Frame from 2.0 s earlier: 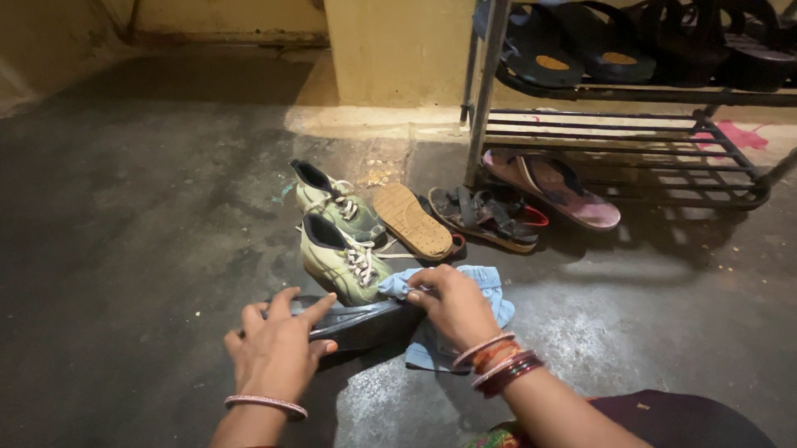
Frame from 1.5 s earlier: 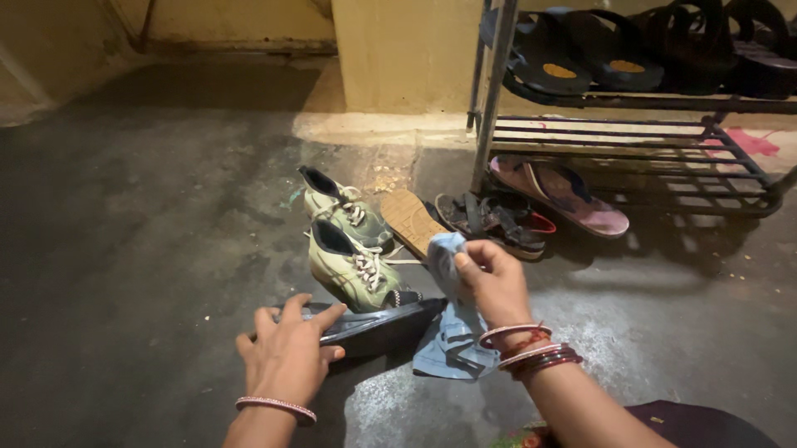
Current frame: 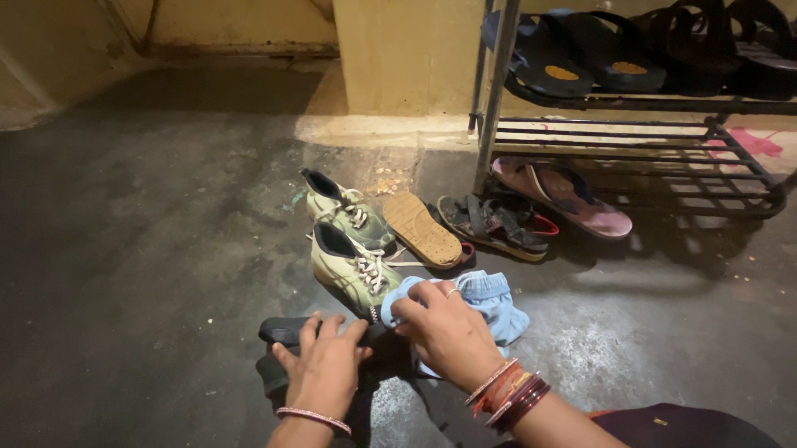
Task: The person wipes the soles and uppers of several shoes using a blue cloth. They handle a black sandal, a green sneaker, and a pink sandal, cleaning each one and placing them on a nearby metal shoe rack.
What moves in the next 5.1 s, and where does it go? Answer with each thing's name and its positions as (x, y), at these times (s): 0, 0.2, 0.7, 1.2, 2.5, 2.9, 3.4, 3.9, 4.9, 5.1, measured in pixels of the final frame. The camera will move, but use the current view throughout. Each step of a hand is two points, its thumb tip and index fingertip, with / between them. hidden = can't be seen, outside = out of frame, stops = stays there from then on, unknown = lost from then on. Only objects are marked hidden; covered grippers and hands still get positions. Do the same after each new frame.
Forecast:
black sandal: (367, 341) (369, 341) (367, 338) (367, 342) (365, 340) (368, 339) (368, 337) (387, 315) (393, 319) (400, 316)
light blue cloth: (483, 309) (484, 311) (482, 315) (484, 311) (482, 316) (487, 312) (486, 314) (456, 332) (434, 353) (440, 344)
left hand: (368, 352)/(365, 321) (368, 349)/(366, 322) (368, 347)/(367, 321) (368, 347)/(367, 321) (367, 347)/(366, 320) (367, 348)/(366, 318) (363, 347)/(366, 320) (375, 322)/(375, 292) (408, 310)/(383, 264) (405, 310)/(383, 274)
right hand: (403, 332)/(397, 313) (407, 322)/(406, 307) (427, 303)/(433, 291) (407, 319)/(405, 310) (420, 301)/(427, 288) (412, 315)/(415, 301) (418, 302)/(426, 288) (442, 257)/(447, 251) (396, 253)/(406, 238) (414, 243)/(420, 239)

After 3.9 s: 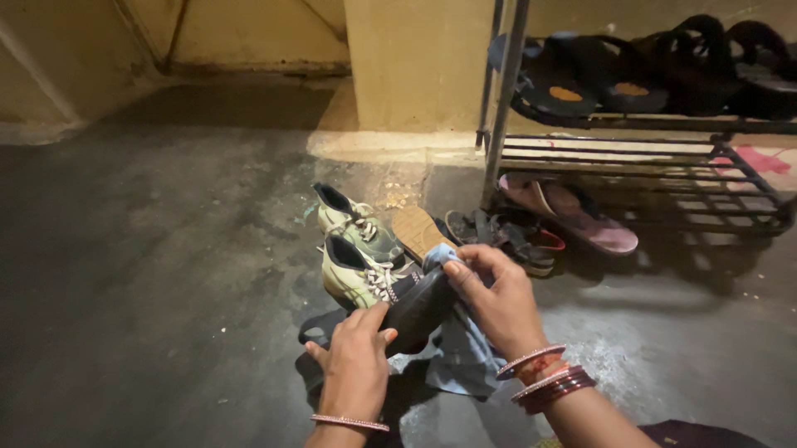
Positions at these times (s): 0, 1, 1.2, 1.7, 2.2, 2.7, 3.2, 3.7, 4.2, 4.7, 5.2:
black sandal: (396, 324) (403, 326) (410, 323) (388, 334) (404, 318) (389, 329) (403, 316) (405, 319) (393, 313) (392, 309) (388, 304)
light blue cloth: (463, 341) (443, 358) (449, 350) (477, 284) (446, 345) (481, 287) (440, 345) (439, 346) (431, 340) (428, 337) (427, 334)
left hand: (385, 330)/(385, 301) (417, 317)/(394, 274) (415, 318)/(394, 283) (396, 314)/(390, 297) (410, 314)/(381, 277) (390, 316)/(383, 289) (403, 318)/(377, 279) (390, 306)/(364, 237) (381, 297)/(362, 242) (379, 295)/(356, 241) (375, 288)/(347, 237)
right hand: (450, 268)/(455, 262) (408, 263)/(417, 248) (425, 253)/(430, 249) (378, 309)/(375, 290) (420, 255)/(416, 252) (379, 300)/(380, 278) (419, 256)/(411, 250) (422, 269)/(420, 268) (421, 278)/(421, 273) (409, 270)/(414, 259) (420, 287)/(422, 282)

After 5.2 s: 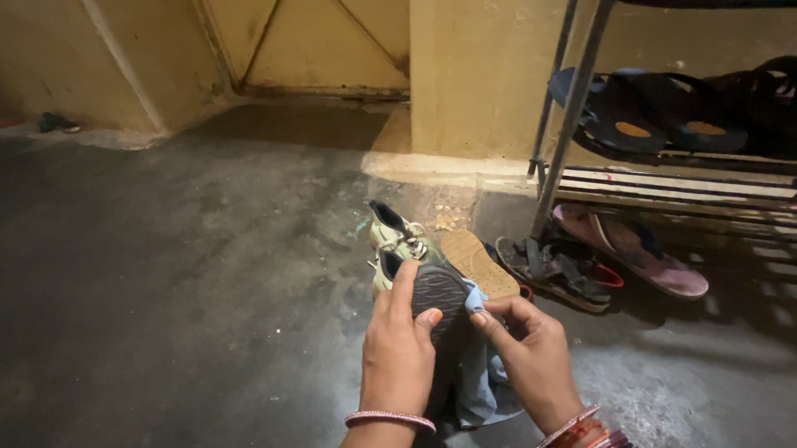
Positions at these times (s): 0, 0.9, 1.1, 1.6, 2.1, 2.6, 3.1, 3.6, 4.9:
right hand: (476, 317)/(477, 312) (475, 312)/(474, 309) (473, 291)/(476, 278) (470, 292)/(470, 276) (471, 295)/(470, 277) (461, 297)/(459, 276) (469, 312)/(467, 301) (471, 308)/(469, 296) (475, 330)/(469, 326)

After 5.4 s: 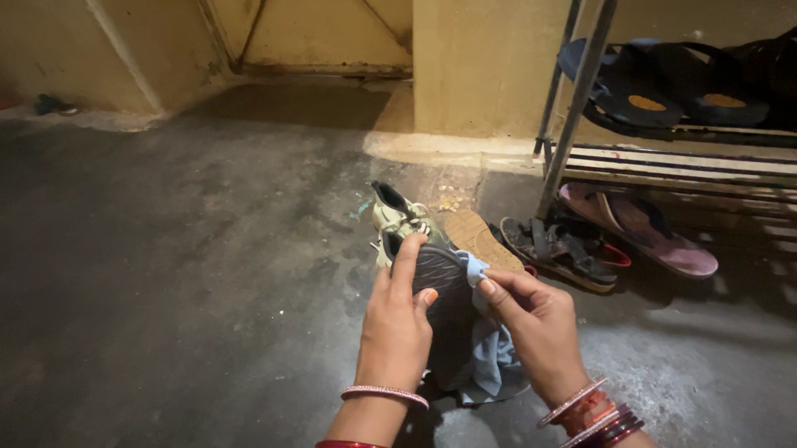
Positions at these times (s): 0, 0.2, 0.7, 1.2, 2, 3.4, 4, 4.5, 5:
black sandal: (450, 314) (445, 313) (436, 310) (442, 312) (433, 311) (430, 314) (415, 314) (409, 313) (407, 312)
light blue cloth: (491, 341) (488, 344) (479, 337) (486, 343) (478, 333) (477, 337) (488, 322) stops
left hand: (429, 292)/(416, 230) (426, 290)/(414, 230) (416, 290)/(399, 230) (424, 291)/(411, 231) (411, 287)/(394, 228) (403, 291)/(384, 227) (383, 290)/(370, 233) (377, 293)/(361, 238) (373, 292)/(354, 241)
right hand: (488, 288)/(478, 278) (485, 291)/(476, 286) (475, 314)/(468, 313) (484, 294)/(475, 289) (469, 321)/(463, 323) (459, 322)/(459, 306) (459, 352)/(456, 335) (456, 347)/(449, 330) (466, 360)/(459, 350)

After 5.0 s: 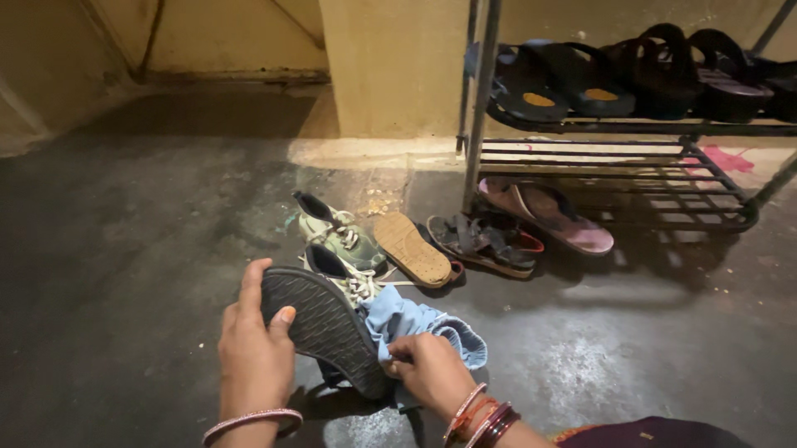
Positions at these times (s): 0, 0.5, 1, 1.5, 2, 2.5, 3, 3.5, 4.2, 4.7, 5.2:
black sandal: (326, 329) (326, 324) (326, 327) (319, 327) (321, 330) (309, 355) (305, 346) (307, 351) (315, 349) (320, 358) (320, 365)
left hand: (288, 312)/(262, 261) (288, 315)/(261, 263) (288, 312)/(262, 263) (281, 314)/(255, 263) (310, 333)/(283, 261) (302, 363)/(295, 306) (313, 360)/(295, 319) (311, 359)/(291, 320) (312, 363)/(301, 321) (311, 375)/(324, 329) (331, 375)/(325, 349)
right hand: (395, 366)/(388, 358) (373, 357)/(368, 328) (389, 371)/(390, 360) (369, 360)/(367, 332) (385, 373)/(396, 363) (409, 355)/(397, 354) (378, 360)/(370, 339) (395, 358)/(386, 346) (378, 367)/(356, 346) (400, 356)/(383, 344) (397, 353)/(390, 336)

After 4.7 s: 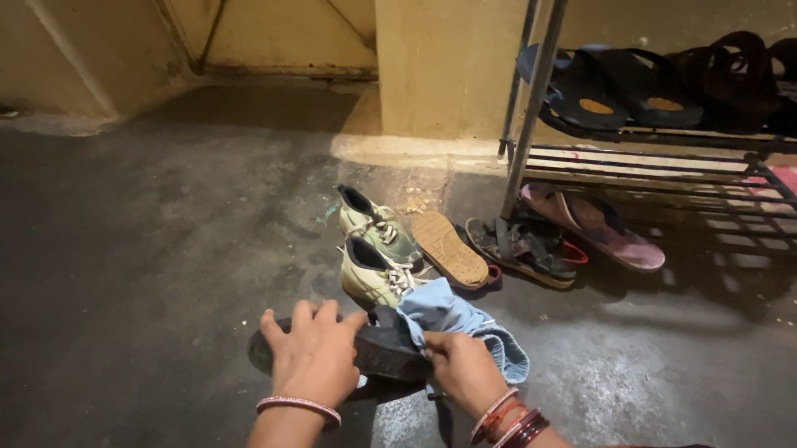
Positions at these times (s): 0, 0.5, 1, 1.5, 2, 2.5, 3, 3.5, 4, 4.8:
black sandal: (359, 346) (358, 353) (374, 332) (386, 317) (392, 298) (396, 306) (387, 355) (384, 364) (390, 361) (395, 310)
light blue cloth: (457, 321) (459, 324) (456, 310) (454, 337) (450, 331) (452, 330) (451, 311) (450, 321) (453, 333) (434, 304)
left hand: (349, 362)/(364, 318) (368, 364)/(363, 338) (381, 342)/(366, 306) (386, 338)/(369, 302) (387, 327)/(366, 297) (391, 328)/(369, 299) (370, 313)/(382, 314) (365, 311)/(387, 323) (381, 320)/(397, 332) (355, 290)/(388, 272)
right hand: (435, 354)/(419, 340) (433, 351)/(426, 333) (437, 314)/(429, 293) (461, 293)/(452, 283) (456, 279)/(445, 265) (458, 277)/(447, 261) (399, 355)/(393, 338) (404, 345)/(395, 327) (445, 288)/(445, 274) (415, 303)/(412, 285)

